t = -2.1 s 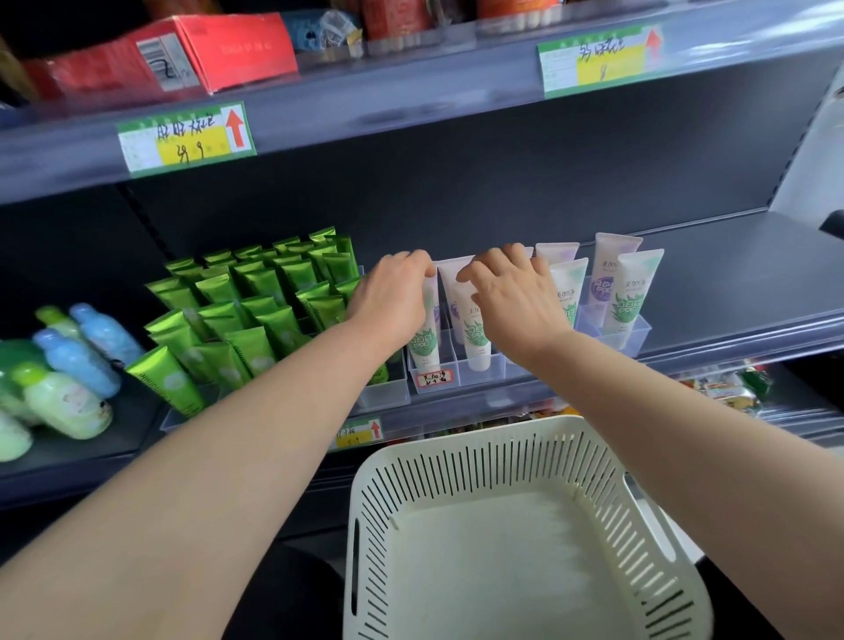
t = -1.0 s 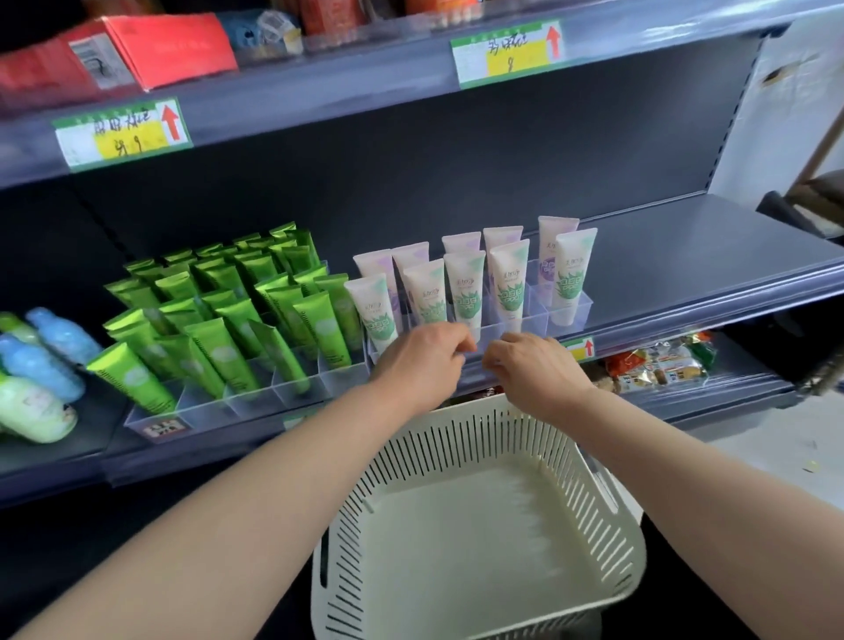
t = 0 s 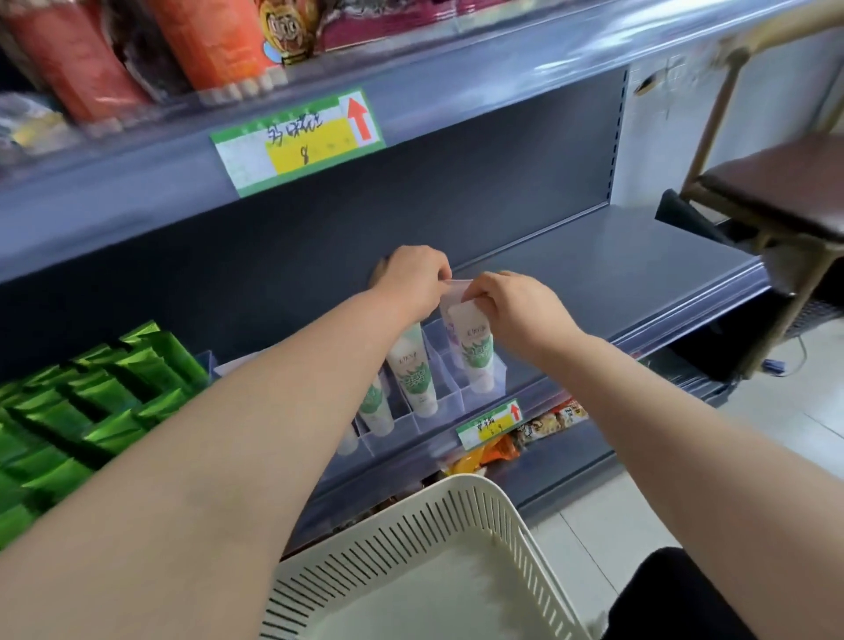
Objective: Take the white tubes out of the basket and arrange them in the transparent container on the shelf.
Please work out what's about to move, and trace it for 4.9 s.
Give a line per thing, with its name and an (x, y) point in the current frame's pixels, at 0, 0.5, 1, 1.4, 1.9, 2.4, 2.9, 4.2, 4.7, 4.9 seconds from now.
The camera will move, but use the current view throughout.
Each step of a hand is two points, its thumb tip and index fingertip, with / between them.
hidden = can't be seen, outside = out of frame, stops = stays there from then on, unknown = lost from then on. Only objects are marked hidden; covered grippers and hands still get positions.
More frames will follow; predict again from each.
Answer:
white tube with green print: (473, 344) (474, 343) (476, 362) (481, 333) stops
white tube with green print: (414, 372) (414, 372) (414, 372) (410, 370) (421, 364) (431, 350) stops
white tube with green print: (374, 404) (374, 404) (374, 404) (374, 404) (374, 404) (360, 390) (378, 387) (382, 365) stops
white tube with green print: (348, 441) (348, 441) (348, 441) (348, 441) (348, 441) (348, 441) (348, 441) (318, 417) (326, 449) (326, 449)
white tube with purple print: (226, 411) (226, 411) (226, 411) (226, 411) (226, 411) (226, 411) (226, 411) (226, 411) (193, 393) (207, 389)
left hand: (445, 276)/(447, 274) (427, 267)/(433, 271) (394, 265)/(403, 260) (400, 297)/(393, 304) (382, 292)/(390, 298) (346, 309)/(346, 302) (337, 311)/(345, 316) (277, 335)/(290, 331) (220, 356)/(226, 352) (251, 360)/(240, 368)
right hand: (485, 293)/(468, 292) (482, 296)/(468, 293) (439, 288)/(429, 279) (408, 325)/(393, 309) (426, 327)/(410, 302) (347, 350)/(342, 325) (367, 344)/(362, 330) (308, 367)/(306, 355) (226, 405)/(224, 378) (238, 399)/(238, 391)

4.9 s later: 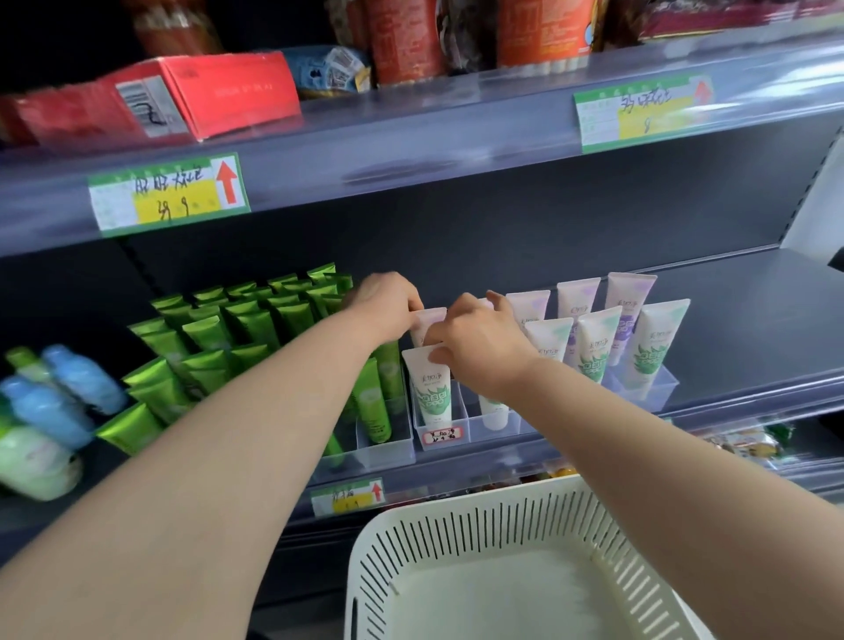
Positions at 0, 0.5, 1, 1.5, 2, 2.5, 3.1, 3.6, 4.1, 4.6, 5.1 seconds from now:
left hand: (435, 314)/(420, 319) (412, 314)/(416, 317) (412, 310)/(421, 315) (327, 310)/(337, 297) (331, 301)/(343, 287) (300, 351)/(309, 336) (315, 329)/(324, 315) (359, 330)/(371, 315) (427, 435)/(446, 420) (437, 459)/(452, 413) (454, 449)/(472, 396)
right hand: (430, 344)/(425, 338) (437, 344)/(432, 344) (433, 349)/(431, 337) (405, 358)/(393, 338) (388, 342)/(381, 333) (384, 370)/(373, 360) (358, 363)/(351, 352) (405, 391)/(399, 371) (542, 448)/(536, 385) (549, 447)/(545, 381) (526, 441)/(556, 380)

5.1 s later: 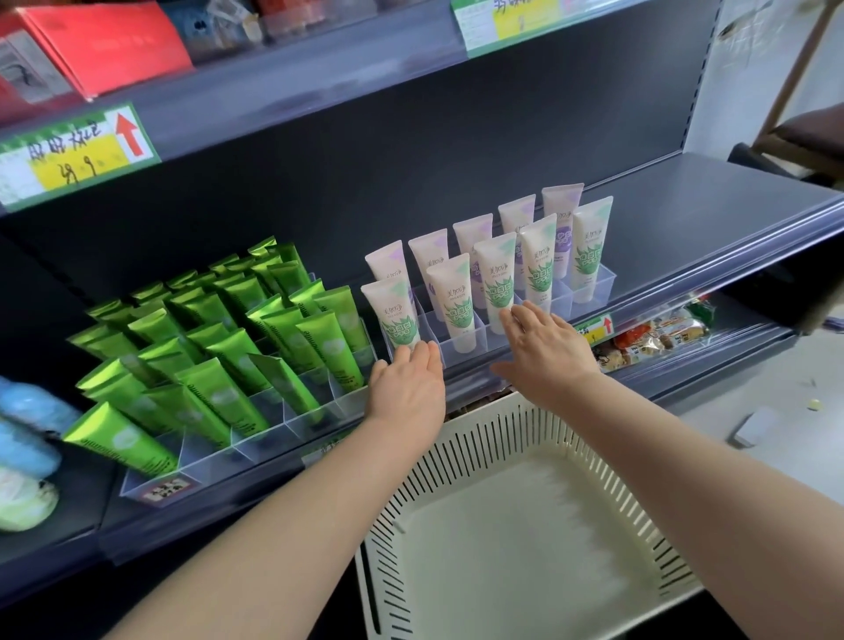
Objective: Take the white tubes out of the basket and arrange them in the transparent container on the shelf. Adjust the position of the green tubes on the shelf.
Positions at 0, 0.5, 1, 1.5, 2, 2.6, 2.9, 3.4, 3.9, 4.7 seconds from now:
transparent divided tray: (494, 329) (518, 315) (551, 298) (587, 282) (610, 266) (624, 256) stops
transparent divided tray: (251, 443) (251, 443) (251, 443) (251, 443) (251, 443) (251, 443) (251, 443) (251, 443) (262, 436) (269, 434)
left hand: (423, 378)/(430, 328) (448, 372)/(464, 313) (493, 353)/(505, 294) (542, 329)/(553, 273) (570, 314)/(582, 260) (518, 347)/(519, 286) (353, 401)/(365, 351) (175, 491)/(186, 459) (155, 521)/(143, 500) (163, 517)/(173, 483)
right hand: (485, 356)/(502, 297) (511, 335)/(531, 296) (547, 308)/(569, 274) (607, 289)/(614, 248) (632, 288)/(633, 238) (529, 302)/(530, 297) (382, 375)/(386, 357) (316, 443)/(318, 406) (316, 448)/(322, 396) (315, 442)/(331, 393)

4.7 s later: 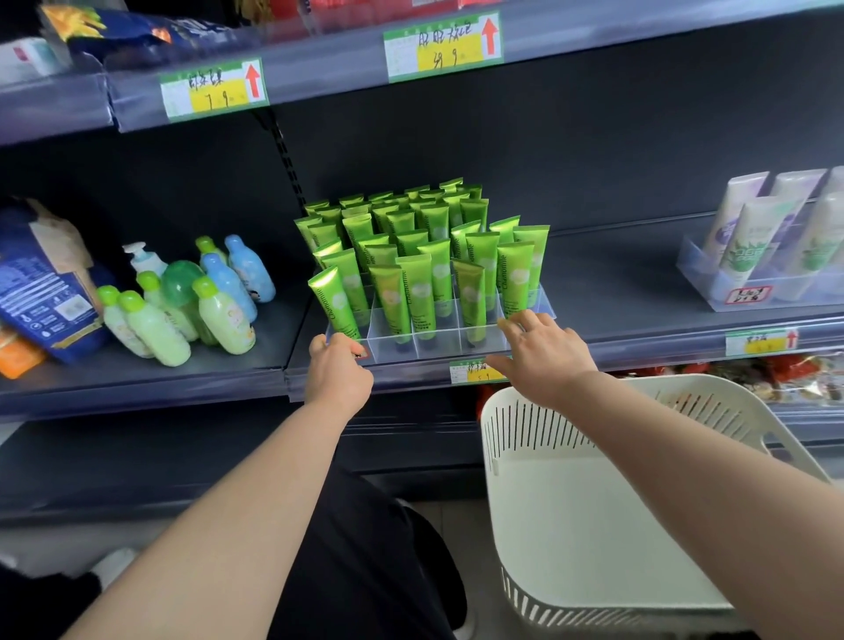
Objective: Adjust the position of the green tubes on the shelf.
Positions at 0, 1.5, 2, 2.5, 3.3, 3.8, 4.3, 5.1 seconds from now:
transparent divided tray: (439, 335) (579, 312) (599, 307) (608, 308) (621, 312) stops
green tube: (516, 278) (516, 278) (516, 278) (516, 278) (516, 278) (516, 278) (516, 278) (702, 260)
green tube: (471, 301) (471, 301) (471, 301) (471, 301) (471, 301) (716, 273) (685, 266) (671, 263)
left hand: (348, 370)/(357, 349) (481, 337)/(499, 325) (500, 333)/(517, 320) (513, 329)/(526, 315) (602, 293)/(618, 286) (722, 290)/(708, 259) (721, 230)/(709, 219) (703, 210)/(693, 205)
right hand: (485, 349)/(500, 317) (640, 320)/(654, 301) (660, 315)/(676, 293) (674, 317)/(691, 288) (741, 301)/(748, 291) (773, 281)/(749, 259) (753, 245)/(720, 225) (737, 220)/(728, 206)

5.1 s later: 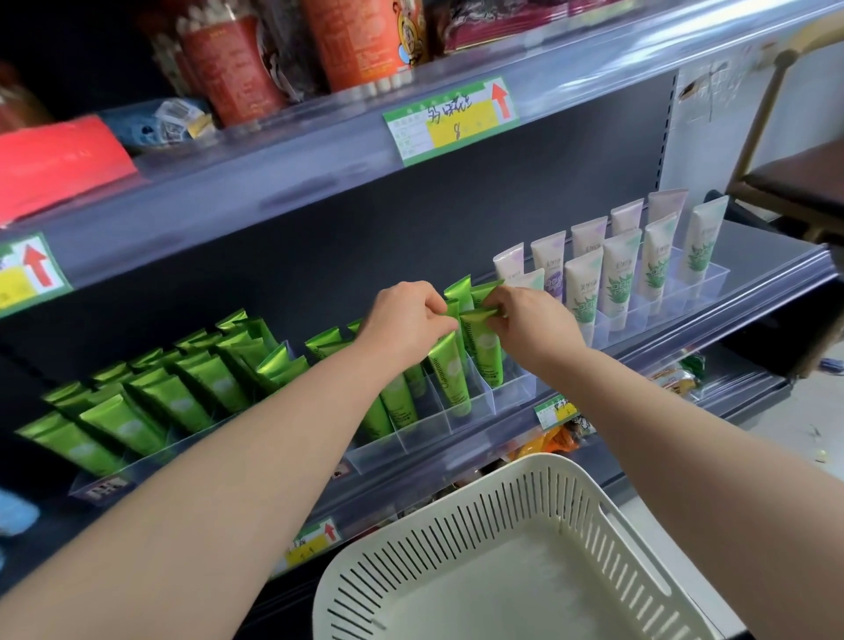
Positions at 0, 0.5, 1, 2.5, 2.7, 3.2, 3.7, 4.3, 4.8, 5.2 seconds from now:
green tube: (485, 347) (506, 340) (509, 337) (513, 340) (513, 341) (513, 341) hidden hidden hidden hidden
green tube: (484, 296) (491, 302) (475, 321) (483, 316) (482, 315) (482, 316) (482, 311) (481, 304) stops
left hand: (453, 317)/(446, 310) (484, 279)/(484, 269) (477, 278)/(465, 285) (479, 292)/(471, 281) (478, 287)/(472, 282) (474, 288)/(475, 281) (434, 292)/(440, 284) (427, 293)/(435, 294) (414, 286)/(416, 276) (414, 286)/(419, 281)
right hand: (492, 311)/(484, 295) (521, 301)/(508, 301) (516, 299)/(504, 297) (521, 303)/(500, 299) (521, 305)/(499, 300) (517, 304)/(499, 296) (454, 329)/(438, 310) (463, 328)/(455, 317) (451, 330)/(446, 312) (456, 323)/(450, 321)

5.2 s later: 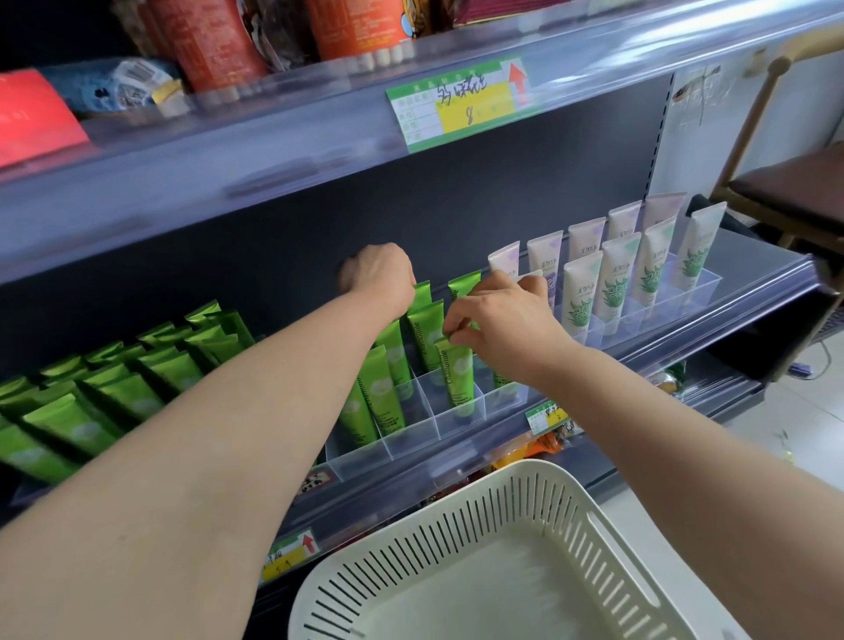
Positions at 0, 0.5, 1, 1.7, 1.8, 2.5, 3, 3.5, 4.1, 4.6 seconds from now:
green tube: (456, 371) (456, 372) (459, 404) stops
green tube: (381, 391) (381, 391) (381, 391) (399, 393) (398, 389) (402, 388) (403, 416) stops
green tube: (393, 351) (393, 351) (384, 349) (374, 346) (375, 345) (381, 341) hidden hidden hidden hidden
left hand: (404, 283)/(409, 277) (404, 280)/(409, 277) (337, 315)/(345, 305) (374, 313)/(375, 314) (367, 294)/(370, 298) (376, 298)/(377, 293) (327, 310)/(336, 307) (303, 311)/(307, 308) (316, 319)/(321, 313) (309, 321)/(316, 316)
right hand: (450, 325)/(444, 322) (435, 328)/(431, 320) (376, 348)/(368, 335) (394, 347)/(386, 349) (394, 347)/(387, 345) (397, 340)/(395, 342) (346, 362)/(346, 356) (340, 369)/(334, 371) (334, 384)/(335, 372) (332, 339)/(336, 324)

